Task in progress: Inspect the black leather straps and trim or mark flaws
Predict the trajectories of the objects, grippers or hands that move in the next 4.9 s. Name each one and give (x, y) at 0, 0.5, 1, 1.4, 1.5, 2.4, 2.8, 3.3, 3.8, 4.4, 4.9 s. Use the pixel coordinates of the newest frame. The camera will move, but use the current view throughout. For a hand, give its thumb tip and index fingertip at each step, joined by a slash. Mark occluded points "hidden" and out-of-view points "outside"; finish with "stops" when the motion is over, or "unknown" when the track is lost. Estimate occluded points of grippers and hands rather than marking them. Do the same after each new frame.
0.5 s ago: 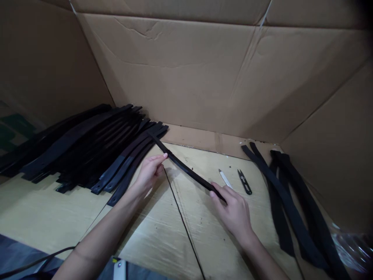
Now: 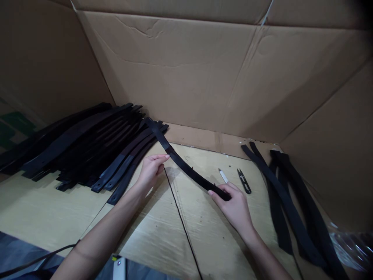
curved black strap: (185, 167) (183, 166) (182, 160) (184, 163) (184, 164) (182, 169) (181, 168) (181, 167) (181, 165) (180, 162) (180, 160)
left hand: (170, 157)/(167, 160) (171, 154)/(161, 166) (168, 153)/(164, 161) (168, 153)/(166, 161) (167, 152)/(168, 159) (166, 152)/(160, 163) (167, 152)/(158, 164) (166, 154)/(162, 162) (167, 154)/(164, 161) (169, 154)/(161, 163) (167, 153)/(164, 159)
right hand: (211, 190)/(215, 193) (214, 192)/(213, 194) (206, 196)/(208, 202) (209, 193)/(206, 192) (211, 193)/(208, 191) (210, 196)/(206, 189) (217, 196)/(209, 186) (213, 196)/(207, 190) (212, 194)/(209, 186) (206, 199)/(202, 192) (204, 199)/(204, 194)

